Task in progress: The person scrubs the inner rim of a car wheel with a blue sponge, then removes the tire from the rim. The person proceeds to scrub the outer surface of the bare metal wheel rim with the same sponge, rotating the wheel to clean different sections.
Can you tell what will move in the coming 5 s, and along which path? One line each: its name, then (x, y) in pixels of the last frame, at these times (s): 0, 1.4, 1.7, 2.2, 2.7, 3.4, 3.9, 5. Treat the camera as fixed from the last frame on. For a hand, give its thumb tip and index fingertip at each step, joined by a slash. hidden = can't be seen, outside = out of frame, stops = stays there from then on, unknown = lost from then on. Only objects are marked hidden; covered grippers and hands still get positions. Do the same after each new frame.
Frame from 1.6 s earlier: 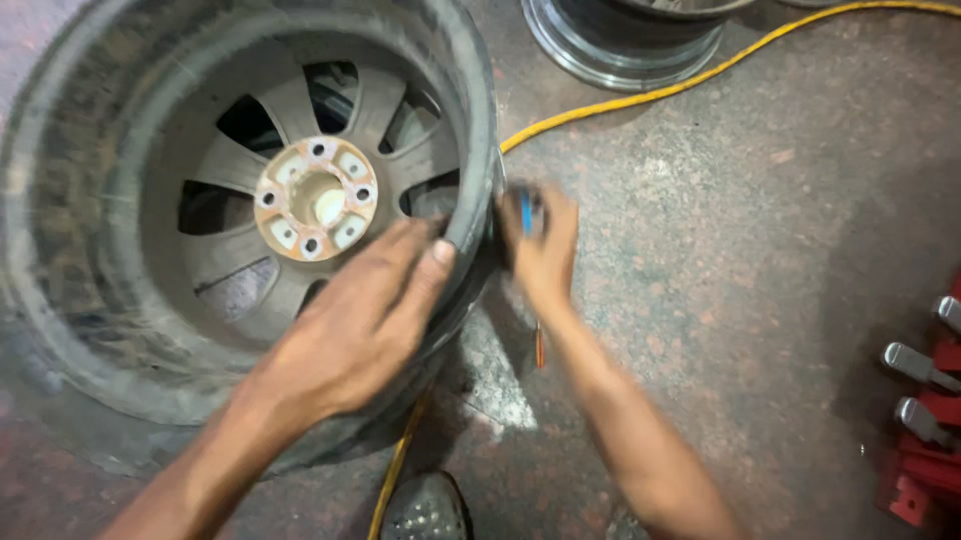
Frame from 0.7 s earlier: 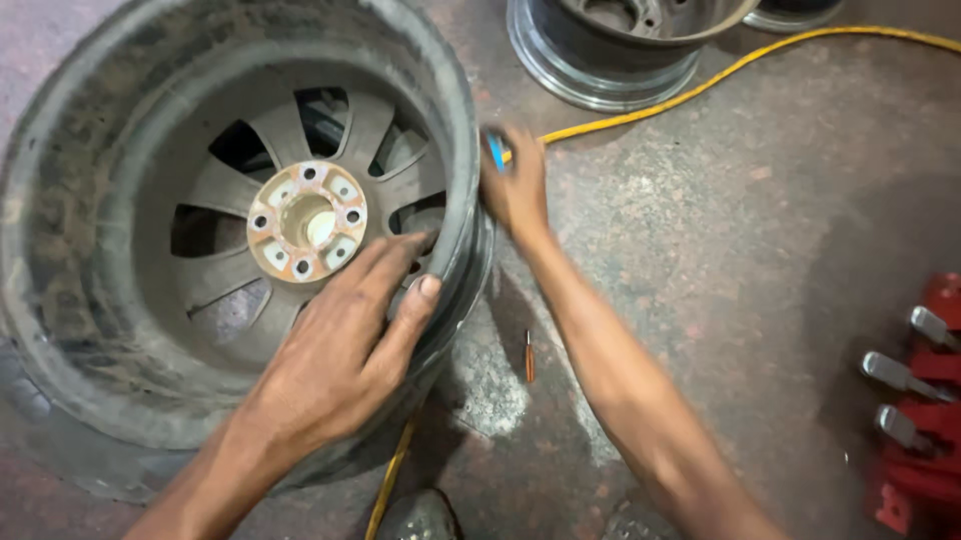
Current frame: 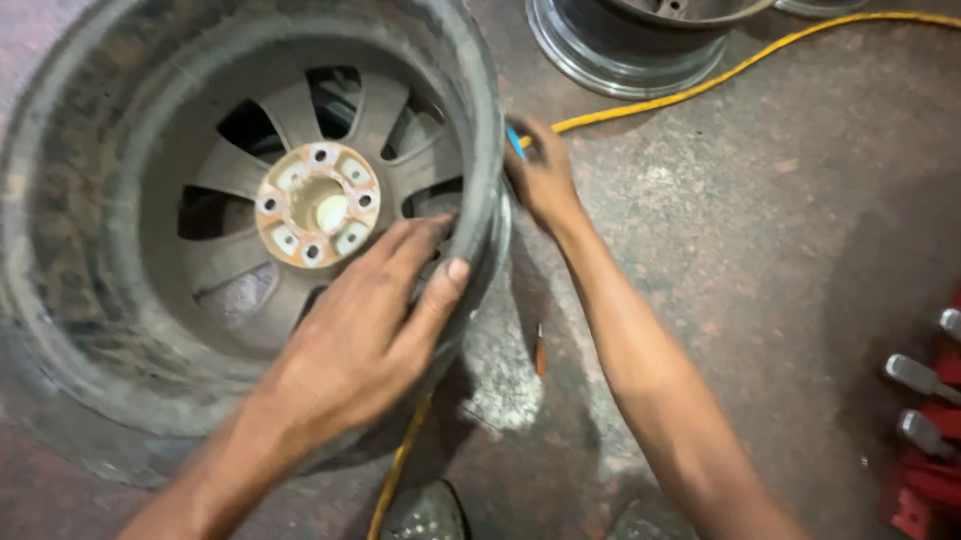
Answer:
gray alloy wheel rim: (278, 195) (273, 211) (277, 215) (263, 209) (264, 203) (261, 215) (269, 218) (279, 201)
blue scrubbing sponge: (515, 141) (522, 240) (518, 168) (514, 261) (523, 217) (515, 240) (500, 154) (511, 149)
left hand: (450, 269)/(441, 222) (447, 284)/(418, 235) (439, 267)/(424, 233) (440, 269)/(413, 231) (448, 298)/(419, 237) (354, 419)/(335, 360) (460, 292)/(408, 311) (417, 317)/(400, 308)
right hand: (498, 151)/(501, 137) (496, 209)/(510, 192) (492, 167)/(497, 154) (493, 228)/(505, 217) (498, 199)/(509, 181) (494, 209)/(503, 196) (479, 159)/(484, 143) (493, 158)/(505, 133)

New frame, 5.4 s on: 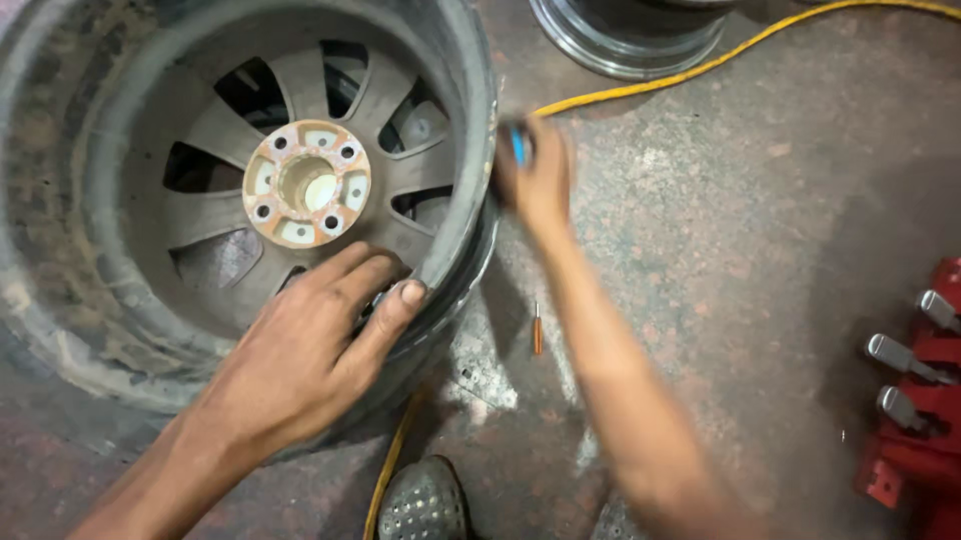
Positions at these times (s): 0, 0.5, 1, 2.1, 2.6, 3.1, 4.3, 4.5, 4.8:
gray alloy wheel rim: (267, 172) (265, 183) (263, 167) (281, 187) (282, 182) (292, 181) (266, 165) (259, 175) (269, 172)
blue scrubbing sponge: (517, 145) (512, 132) (512, 243) (524, 253) (527, 201) (520, 121) (520, 218) (509, 125) (529, 197)
left hand: (408, 290)/(393, 278) (408, 291)/(397, 283) (377, 360)/(346, 309) (464, 300)/(417, 269) (472, 311)/(421, 273) (484, 332)/(428, 286) (377, 348)/(294, 340) (449, 275)/(381, 302) (457, 287)/(399, 284)
right hand: (495, 150)/(512, 131) (488, 142)/(503, 110) (493, 215)/(499, 206) (501, 219)/(515, 201) (503, 192)/(519, 177) (505, 135)/(508, 117) (499, 190)/(506, 188) (495, 126)/(501, 107) (504, 189)/(516, 171)

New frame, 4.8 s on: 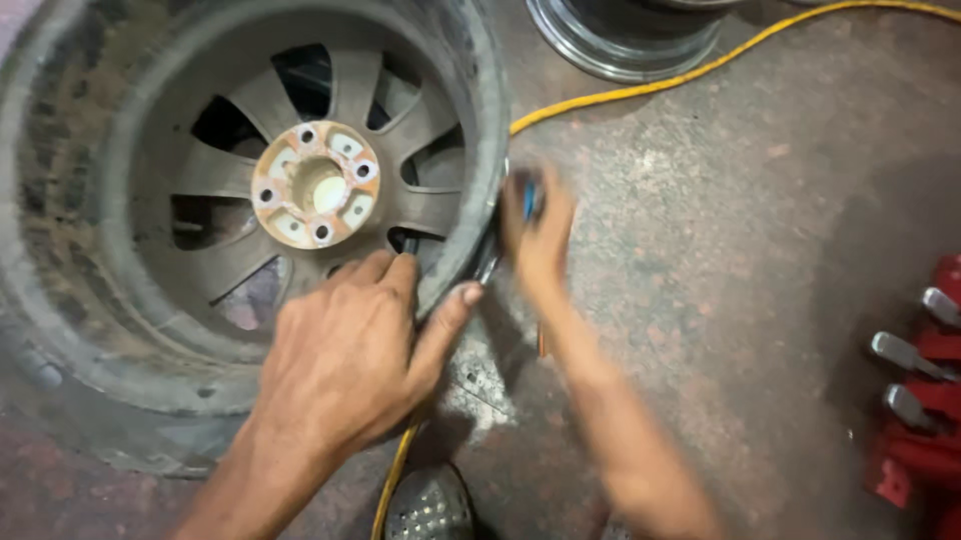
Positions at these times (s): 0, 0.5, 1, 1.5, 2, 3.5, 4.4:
blue scrubbing sponge: (529, 198) (517, 114) (519, 152) (520, 207) (513, 148) (521, 184) (528, 209)
left hand: (466, 291)/(405, 287) (481, 315)/(427, 233) (479, 323)/(428, 230) (476, 335)/(419, 228) (488, 343)/(412, 235) (473, 248)/(423, 283) (471, 254)/(423, 277)
right hand: (504, 190)/(516, 172) (499, 129)/(518, 94) (495, 151)/(508, 125) (500, 179)/(510, 150) (498, 159)/(501, 133) (496, 165)/(505, 142) (498, 184)/(508, 156)

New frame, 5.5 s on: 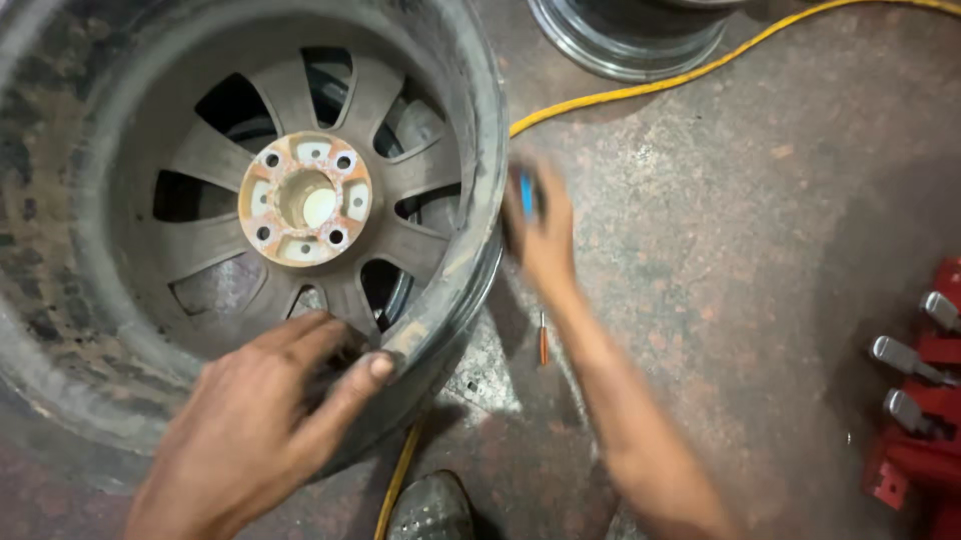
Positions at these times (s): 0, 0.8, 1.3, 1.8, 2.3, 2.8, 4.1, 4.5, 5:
gray alloy wheel rim: (264, 192) (243, 194) (284, 199) (275, 201) (276, 213) (263, 222) (320, 209) (334, 194) (326, 194)
blue scrubbing sponge: (524, 195) (509, 168) (533, 216) (512, 132) (518, 145) (610, 286) (570, 215) (569, 229) (577, 195)
left hand: (375, 365)/(341, 338) (367, 380)/(294, 387) (485, 333)/(414, 300) (494, 344)/(419, 286) (496, 346)/(422, 296) (364, 404)/(314, 362) (514, 336)/(457, 275) (516, 335)/(464, 270) (513, 332)/(468, 277)
right hand: (505, 180)/(512, 152) (485, 153)/(492, 133) (508, 205)/(529, 182) (493, 140)/(502, 109) (483, 139)/(485, 104) (627, 259)/(632, 241) (543, 192)/(553, 189) (550, 208)/(557, 204) (552, 195)/(558, 192)

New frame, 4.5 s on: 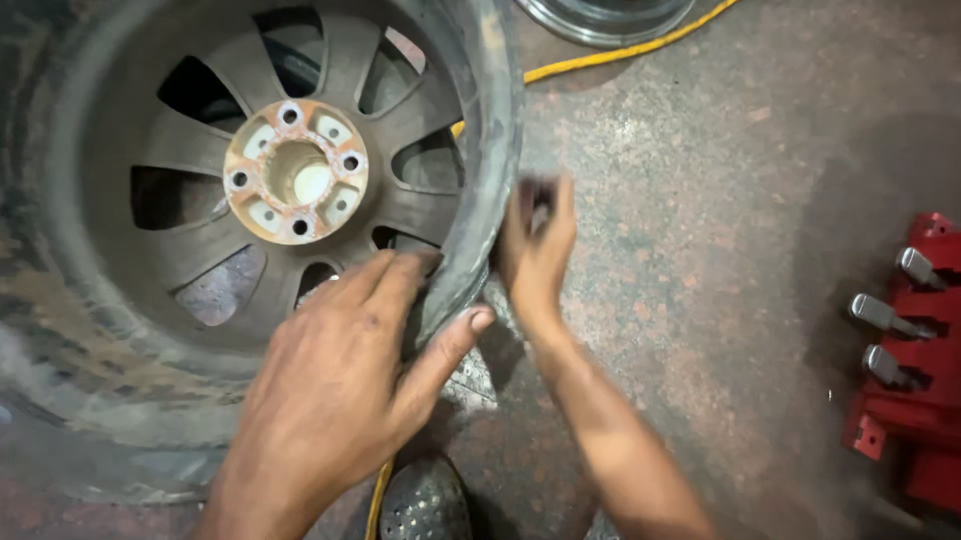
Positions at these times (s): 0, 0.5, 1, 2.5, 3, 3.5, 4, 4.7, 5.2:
gray alloy wheel rim: (255, 175) (247, 176) (252, 162) (251, 169) (243, 172) (223, 157) (218, 188) (246, 179) (224, 175)
blue scrubbing sponge: (536, 199) (541, 162) (537, 87) (529, 201) (529, 111) (505, 227) (510, 214) (517, 78) (505, 119)
left hand: (475, 317)/(417, 252) (472, 315)/(422, 259) (383, 306)/(344, 262) (384, 292)/(342, 273) (380, 289)/(343, 284) (298, 397)/(235, 360) (454, 314)/(383, 298) (427, 316)/(377, 275) (429, 309)/(384, 283)
right hand: (515, 178)/(522, 174) (515, 164)/(521, 160) (509, 111)/(517, 89) (509, 186)/(519, 178) (502, 131)/(523, 114) (486, 208)/(498, 207) (486, 183)/(505, 166) (497, 93)/(501, 74) (478, 128)/(485, 96)

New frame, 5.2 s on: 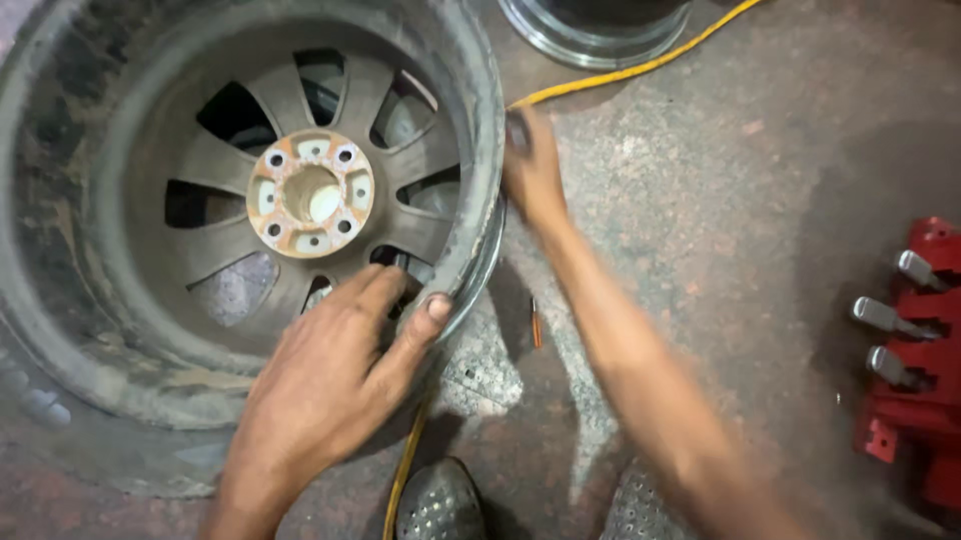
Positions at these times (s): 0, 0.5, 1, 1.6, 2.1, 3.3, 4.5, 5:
gray alloy wheel rim: (270, 185) (271, 175) (256, 191) (261, 197) (229, 202) (229, 159) (478, 245) (508, 225)
blue scrubbing sponge: (517, 135) (538, 129) (527, 228) (527, 115) (483, 85) (526, 257) (773, 172) (707, 181)
left hand: (445, 302)/(405, 282) (460, 317)/(412, 286) (465, 322)/(411, 289) (452, 343)/(399, 291) (384, 325)/(351, 328) outside (301, 320)/(295, 291) (452, 320)/(428, 312)
right hand: (492, 144)/(498, 115) (500, 129)/(507, 85) (509, 191)/(520, 157) (506, 136)/(512, 100) (459, 99)/(471, 66) (512, 177)/(517, 174) (732, 161)/(727, 180) (686, 162)/(701, 180)

